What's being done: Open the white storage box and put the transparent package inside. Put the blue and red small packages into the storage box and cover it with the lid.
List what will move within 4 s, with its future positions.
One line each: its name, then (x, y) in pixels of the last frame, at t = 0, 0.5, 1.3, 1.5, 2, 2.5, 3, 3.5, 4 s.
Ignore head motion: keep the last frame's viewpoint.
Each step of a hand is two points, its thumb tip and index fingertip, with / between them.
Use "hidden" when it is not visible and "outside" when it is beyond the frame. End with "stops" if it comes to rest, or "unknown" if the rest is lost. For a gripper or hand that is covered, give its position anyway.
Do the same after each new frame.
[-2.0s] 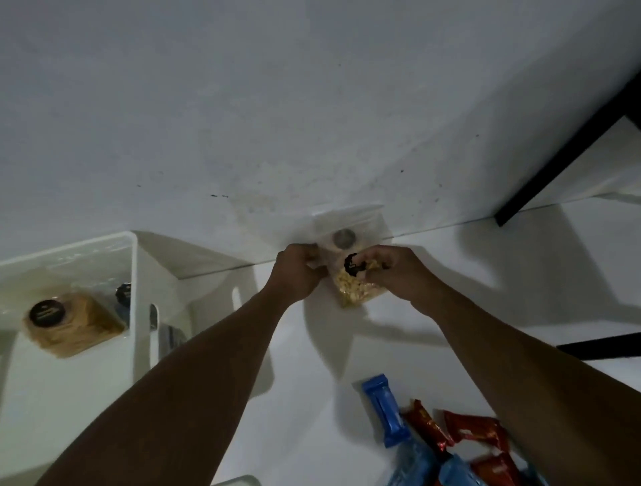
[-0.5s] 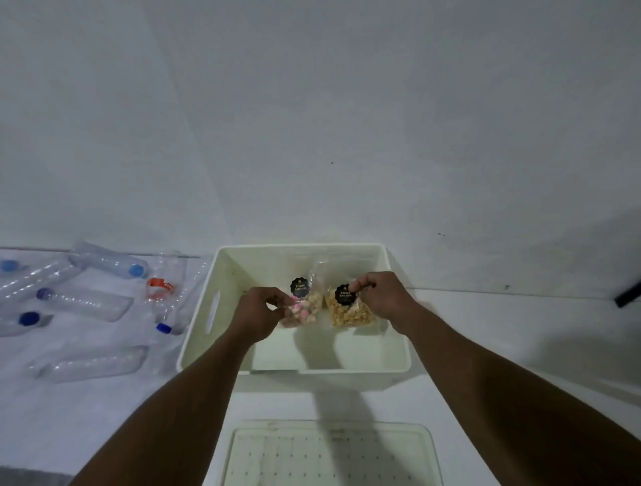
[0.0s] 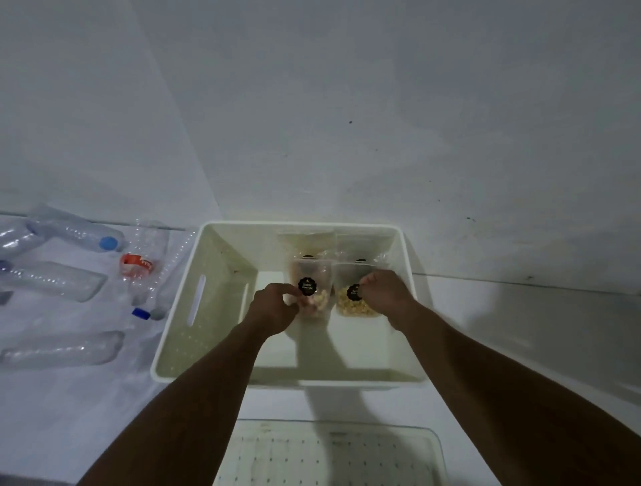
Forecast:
clear tub of light blue packets: hidden hidden outside outside outside outside outside (620, 431) (299, 281)
clear tub of dark blue packets: hidden outside outside outside outside outside outside (531, 419) (302, 322)
left hand: (295, 306)/(305, 297) (355, 314)/(353, 297) outside outside outside outside outside outside (280, 318)/(268, 255)
right hand: (366, 294)/(365, 296) (446, 317)/(439, 308) outside outside outside outside outside outside (331, 306)/(333, 286)

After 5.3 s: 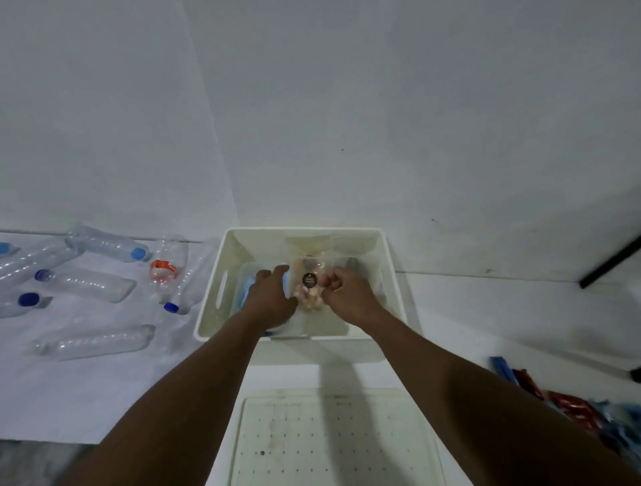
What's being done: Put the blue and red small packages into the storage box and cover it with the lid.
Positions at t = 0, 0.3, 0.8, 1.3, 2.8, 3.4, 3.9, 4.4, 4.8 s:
pile of blue and red packets: (571, 409) (571, 409) (571, 409) (568, 422) (361, 274) (338, 314) (311, 311) stops
left hand: (298, 302)/(287, 274) (409, 319)/(408, 288) (565, 479)/(534, 382) (585, 448)/(549, 399) (335, 281)/(337, 259) (326, 306)/(324, 287) (398, 314)/(400, 307) (567, 475)/(520, 404) outside/(560, 402)
right hand: (325, 293)/(320, 288) (452, 318)/(445, 312) (591, 467)/(599, 411) (586, 456)/(577, 415) (396, 287)/(383, 261) (346, 308)/(342, 283) (424, 319)/(421, 309) (609, 458)/(640, 430) (610, 475)/(619, 432)

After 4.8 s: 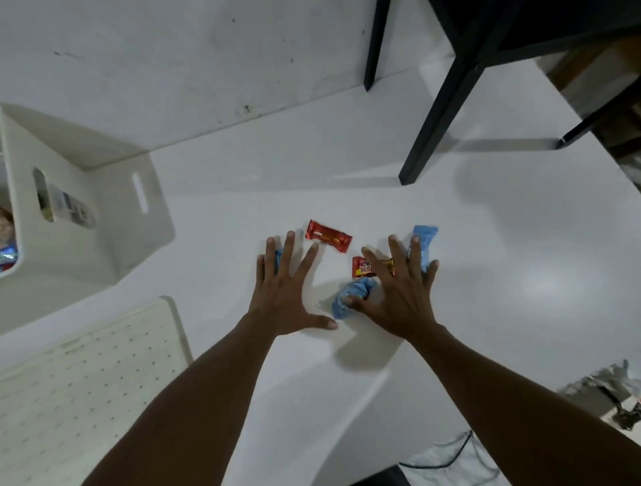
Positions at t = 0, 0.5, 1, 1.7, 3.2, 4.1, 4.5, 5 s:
red packet and blue packet pair: (329, 236) (327, 251) (295, 271) outside hidden hidden hidden hidden
bunch of two light blue packets and a red packet: (381, 271) (383, 260) (366, 266) outside outside outside outside hidden
white perforated lid: (85, 401) (85, 401) (85, 401) (85, 401) (85, 401) (38, 419) outside outside
left hand: (338, 322)/(310, 243) (350, 281)/(333, 244) (301, 290)/(309, 277) outside outside outside outside outside
right hand: (347, 296)/(370, 247) (369, 278)/(373, 261) (362, 278)/(358, 263) (11, 204)/outside (74, 369)/(69, 348) (108, 372)/(129, 344) (61, 359)/(82, 325) outside

